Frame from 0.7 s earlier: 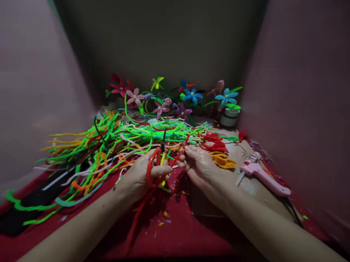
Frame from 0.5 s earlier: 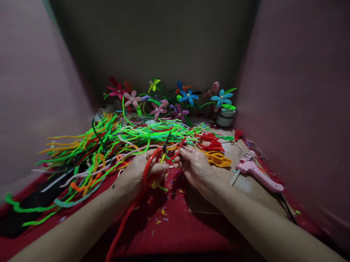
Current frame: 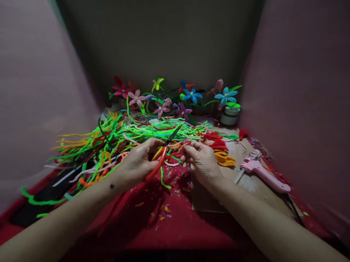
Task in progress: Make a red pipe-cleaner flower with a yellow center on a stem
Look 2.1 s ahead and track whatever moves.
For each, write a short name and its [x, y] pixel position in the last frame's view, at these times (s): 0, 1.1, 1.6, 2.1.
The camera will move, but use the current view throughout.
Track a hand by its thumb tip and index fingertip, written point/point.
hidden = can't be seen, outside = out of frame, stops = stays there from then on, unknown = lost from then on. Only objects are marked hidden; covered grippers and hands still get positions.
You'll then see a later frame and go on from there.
scissors with red and yellow handles: [165, 147] [155, 155] [163, 164] [163, 164]
red pipe cleaner: [176, 151] [172, 151] [157, 156] [157, 156]
left hand: [167, 161]/[166, 148] [151, 167]/[159, 150] [154, 172]/[163, 167] [154, 172]/[164, 166]

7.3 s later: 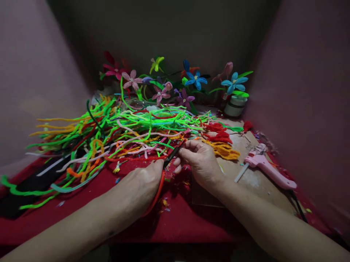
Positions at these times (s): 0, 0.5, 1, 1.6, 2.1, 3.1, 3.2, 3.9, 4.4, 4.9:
scissors with red and yellow handles: [165, 163] [168, 162] [168, 161] [165, 164] [166, 166] hidden hidden [157, 164] stops
red pipe cleaner: [178, 145] [178, 146] [175, 147] [175, 148] [175, 148] [165, 145] [161, 147] [145, 144] [142, 135] [158, 137]
left hand: [164, 179]/[168, 169] [161, 179]/[166, 172] [162, 178]/[166, 172] [159, 183]/[167, 171] [165, 187]/[181, 165] unknown
right hand: [177, 152]/[179, 154] [178, 152]/[180, 154] [180, 148]/[183, 149] [185, 141]/[187, 141] [184, 141]/[186, 143] [191, 135]/[195, 136] [192, 134]/[196, 135] [185, 137]/[186, 135] [191, 129]/[186, 127] [184, 137]/[182, 140]

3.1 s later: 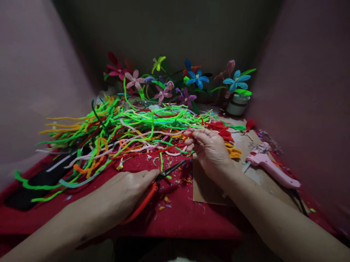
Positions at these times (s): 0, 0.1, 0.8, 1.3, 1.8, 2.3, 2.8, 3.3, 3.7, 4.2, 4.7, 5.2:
red pipe cleaner: [167, 143] [163, 144] [147, 141] [144, 133] [160, 134] [170, 143] [177, 140] [172, 141] [170, 136] [165, 136] [162, 137] [161, 138]
right hand: [192, 133]/[196, 134] [193, 132]/[197, 133] [186, 134]/[187, 133] [192, 127]/[187, 125] [186, 134]/[184, 138] [190, 129]/[186, 127] [180, 137]/[178, 140] [173, 151]/[168, 147] [170, 156]/[164, 156] [168, 155]/[172, 165] [171, 153]/[168, 155] [169, 153]/[169, 155]

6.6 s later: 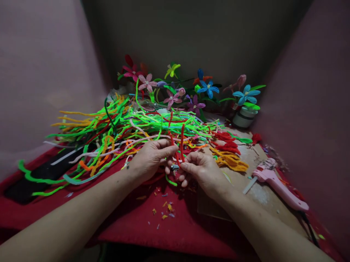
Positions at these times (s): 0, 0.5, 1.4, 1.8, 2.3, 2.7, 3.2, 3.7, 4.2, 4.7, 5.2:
red pipe cleaner: [179, 149] [174, 144] [174, 144] [174, 145] [177, 144] [178, 145] [182, 151] [182, 153] [180, 154] [182, 162] [192, 149]
left hand: [181, 150]/[178, 153] [182, 154]/[180, 159] [183, 150]/[180, 154] [181, 146]/[176, 148] [185, 154]/[178, 156] [185, 154]/[178, 156] [183, 151]/[177, 158] [178, 157]/[181, 161] [184, 165]/[175, 169] [181, 160]/[186, 158] [189, 160]/[183, 165]
right hand: [177, 164]/[185, 167] [181, 159]/[183, 163] [182, 160]/[184, 156] [179, 163]/[184, 163] [179, 160]/[177, 165] [180, 159]/[180, 165] [181, 159]/[180, 164] [182, 163]/[186, 171] [187, 167]/[185, 175] [188, 163]/[184, 168] [189, 166]/[184, 171]

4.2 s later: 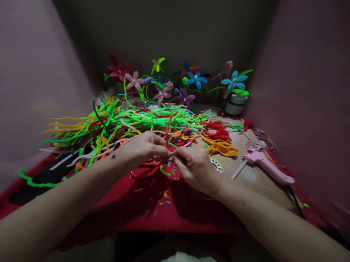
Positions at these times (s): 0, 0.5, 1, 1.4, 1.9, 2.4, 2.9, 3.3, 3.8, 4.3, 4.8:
red pipe cleaner: [168, 146] [168, 153] [177, 140] [173, 141] [170, 149] [170, 153] [170, 155] [170, 154] [171, 152] [172, 151] [179, 147]
left hand: [172, 155]/[163, 160] [166, 151]/[171, 148] [175, 150]/[171, 155] [171, 144]/[172, 145] [166, 149]/[161, 157] [168, 146]/[165, 155] [167, 146]/[165, 153] [170, 150]/[166, 155] [173, 148]/[170, 151] [174, 148]/[169, 152] [172, 143]/[168, 142]
right hand: [175, 157]/[174, 164] [173, 153]/[171, 158] [175, 155]/[172, 161] [174, 147]/[175, 155] [176, 144]/[173, 151] [172, 155]/[167, 164] [169, 156]/[171, 160] [167, 160]/[172, 163] [167, 155]/[170, 159] [167, 159]/[173, 168] [173, 146]/[174, 149]

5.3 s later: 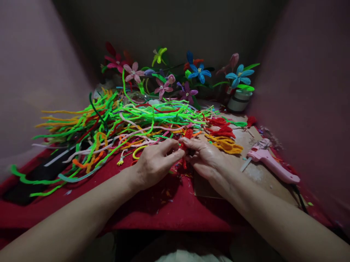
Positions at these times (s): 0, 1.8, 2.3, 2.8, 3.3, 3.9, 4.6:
red pipe cleaner: [186, 143] [180, 142] [179, 143] [184, 140] stops
left hand: [178, 155]/[181, 151] [175, 149]/[175, 152] [175, 149]/[174, 154] [172, 150]/[179, 147] [175, 151]/[175, 154] [173, 155]/[176, 152] [176, 160]/[181, 159]
right hand: [181, 140]/[184, 139] [179, 150]/[187, 158] [178, 152]/[187, 160] [182, 147]/[183, 148] [181, 150]/[178, 150] [182, 150]/[177, 152] [180, 151]/[177, 147]

